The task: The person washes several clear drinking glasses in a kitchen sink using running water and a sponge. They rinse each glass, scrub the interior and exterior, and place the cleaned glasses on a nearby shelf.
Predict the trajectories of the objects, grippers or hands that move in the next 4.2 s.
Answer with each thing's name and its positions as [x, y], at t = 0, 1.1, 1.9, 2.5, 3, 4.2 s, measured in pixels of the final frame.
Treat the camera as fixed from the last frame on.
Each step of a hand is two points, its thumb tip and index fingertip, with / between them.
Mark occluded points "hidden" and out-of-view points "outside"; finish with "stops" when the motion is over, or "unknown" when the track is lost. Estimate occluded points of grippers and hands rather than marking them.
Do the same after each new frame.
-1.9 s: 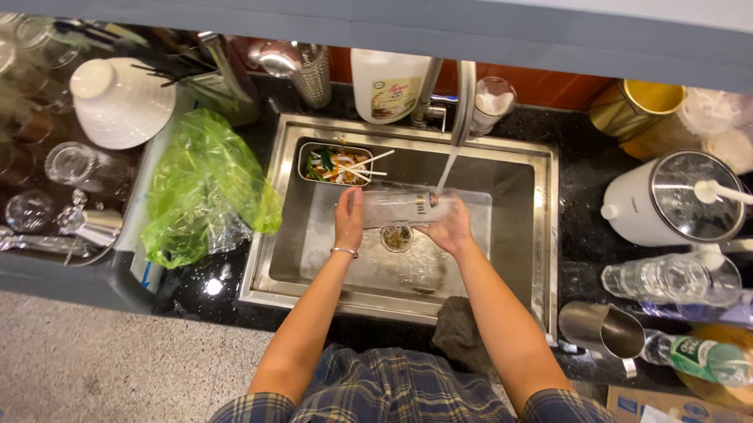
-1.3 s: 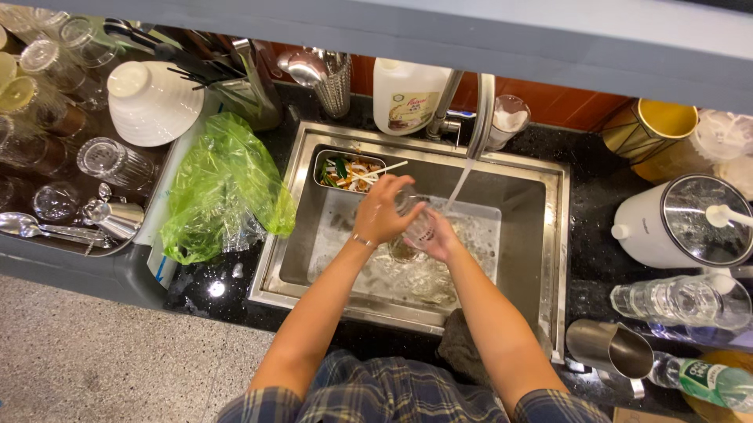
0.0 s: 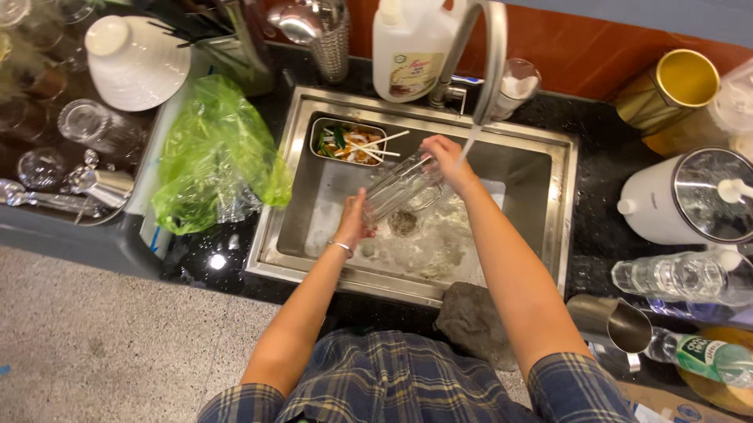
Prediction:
clear glass mug with handle: [402, 187] [397, 193] [400, 196] [377, 189] [369, 194] [467, 189]
left hand: [361, 193]/[367, 201] [358, 194]/[374, 204] [361, 192]/[358, 197] [330, 194]/[332, 206] [323, 198]/[325, 208] [459, 136]/[483, 168]
right hand: [429, 145]/[423, 149] [420, 154]/[420, 152] [439, 161]/[433, 165] [434, 149]/[436, 172] [427, 170]/[435, 175] [482, 199]/[483, 220]

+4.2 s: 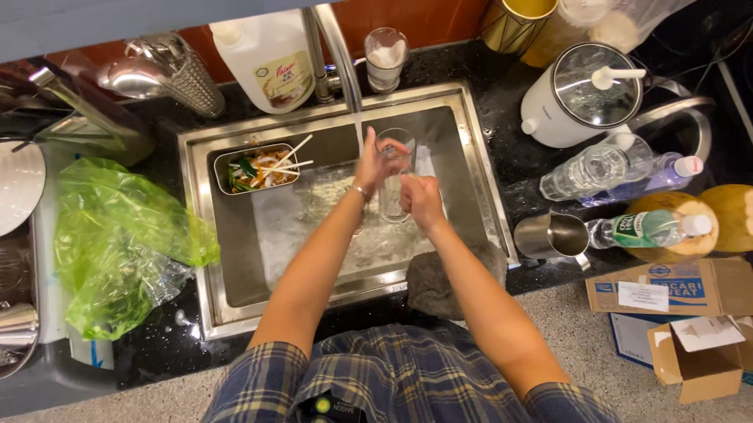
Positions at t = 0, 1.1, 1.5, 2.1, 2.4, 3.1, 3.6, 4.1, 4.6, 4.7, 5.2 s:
clear glass mug with handle: [395, 174] [372, 173] [379, 186] [382, 177] [382, 179] [332, 192] [328, 193] [406, 174] [381, 163] [368, 173] [347, 177]
left hand: [370, 127]/[404, 149] [324, 166]/[344, 164] [320, 182]/[346, 184] [343, 189]/[364, 197] [361, 199]/[385, 205] [306, 188]/[288, 174] [304, 180]/[285, 169] [428, 162]/[417, 142] [349, 161]/[357, 181] [337, 169]/[343, 192] [323, 179]/[333, 203]
right hand: [410, 178]/[418, 198] [384, 178]/[398, 197] [389, 180]/[403, 202] [390, 183]/[408, 204] [394, 178]/[408, 201] [375, 163]/[355, 172] [370, 166]/[356, 180] [396, 205]/[406, 185] [376, 187]/[375, 173] [369, 183]/[363, 175] [361, 132]/[344, 138]

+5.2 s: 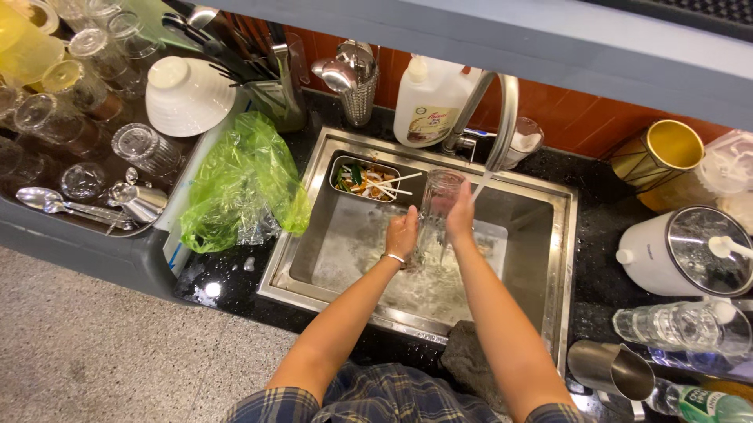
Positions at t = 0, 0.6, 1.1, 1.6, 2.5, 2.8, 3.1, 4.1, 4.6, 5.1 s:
clear glass mug with handle: [435, 214] [510, 239] [471, 213] [433, 203] [491, 233] [451, 231] [441, 224] [493, 235] [443, 229] [410, 214]
left hand: [414, 206]/[412, 230] [497, 205]/[483, 227] [485, 208]/[480, 183] [450, 193]/[433, 170] [520, 207]/[510, 184] [447, 196]/[435, 186] [443, 214]/[429, 195] [503, 208]/[493, 191] [397, 214]/[410, 228] [379, 228]/[407, 237]
right hand: [467, 183]/[446, 181] [486, 245]/[505, 233] [474, 221]/[473, 215] [459, 197]/[443, 208] [466, 262]/[489, 251] [453, 263]/[475, 232] [429, 183]/[441, 210] [483, 275]/[504, 256] [500, 217]/[494, 202] [447, 187]/[445, 211]

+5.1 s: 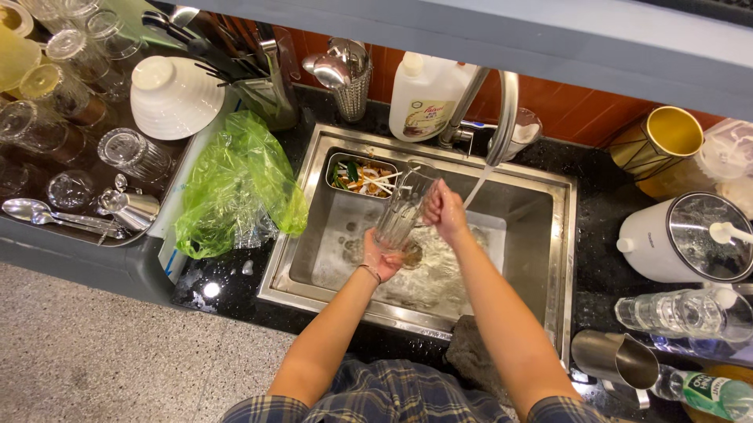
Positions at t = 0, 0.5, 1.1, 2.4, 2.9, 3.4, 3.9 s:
clear glass mug with handle: [406, 208] [492, 215] [448, 215] [479, 241] [466, 225] [449, 228] [456, 225]
left hand: [375, 224]/[403, 232] [459, 201]/[463, 221] [449, 193]/[456, 191] [477, 215]/[478, 215] [461, 196]/[457, 201] [367, 207]/[378, 216] [372, 215]/[387, 227]
right hand: [442, 179]/[441, 203] [536, 202]/[530, 228] [480, 172]/[475, 200] [506, 230]/[504, 253] [470, 224]/[478, 241] [470, 215]/[479, 236] [483, 210]/[487, 232]

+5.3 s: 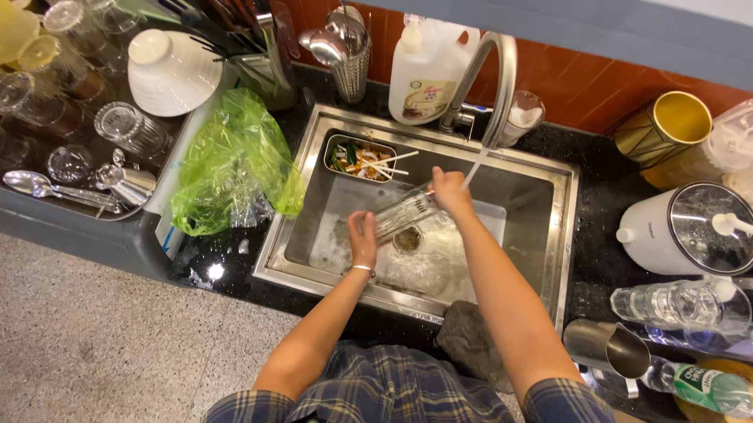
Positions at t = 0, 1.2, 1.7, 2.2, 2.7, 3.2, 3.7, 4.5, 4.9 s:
clear glass mug with handle: [404, 213] [465, 224] [422, 214] [443, 213] [472, 226] [456, 226] [439, 249] [463, 251] [413, 220]
chrome faucet lever: [475, 108] [475, 108] [475, 108] [475, 108] [475, 108] [475, 108] [477, 125] [482, 115] [482, 115]
left hand: [369, 219]/[365, 215] [440, 191]/[435, 200] [393, 223]/[417, 241] [422, 203]/[432, 217] [469, 174]/[479, 188] [452, 133]/[467, 144] [462, 131]/[478, 130] [453, 280]/[475, 241] [424, 238]/[427, 193]
right hand: [434, 168]/[433, 192] [510, 219]/[508, 219] [466, 176]/[455, 199] [480, 194]/[481, 216] [496, 223]/[491, 245] [481, 230]/[479, 245] [448, 249]/[453, 256] [396, 265]/[398, 256] [433, 277]/[435, 267]

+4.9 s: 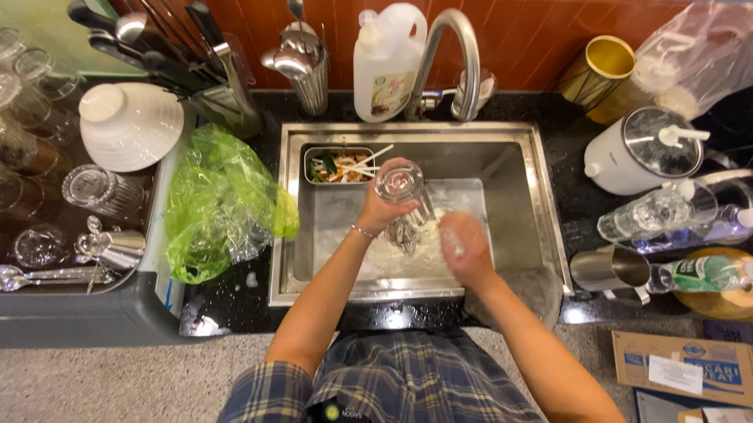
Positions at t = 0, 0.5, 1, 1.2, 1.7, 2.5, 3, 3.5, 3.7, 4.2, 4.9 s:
clear glass mug with handle: [404, 192] [380, 168] [393, 179] [402, 171] [365, 186] [390, 175] [386, 178] [394, 185] [400, 190] [417, 177] [454, 182]
left hand: [419, 204]/[409, 163] [348, 166]/[347, 120] [361, 176]/[365, 129] [372, 169]/[375, 126] [310, 185]/[327, 175] [339, 180]/[357, 172] [347, 176]/[355, 171] [351, 186]/[360, 178] [354, 191]/[361, 186] [378, 202]/[410, 208] [467, 145]/[463, 164]
right hand: [438, 236]/[438, 226] [447, 226]/[446, 221] [486, 172]/[476, 162] [479, 157]/[460, 151] [434, 135]/[439, 113] [438, 133]/[415, 143] [427, 146]/[423, 143] [443, 170]/[443, 185] [443, 187]/[423, 202] [447, 162]/[441, 181] [463, 181]/[465, 203]

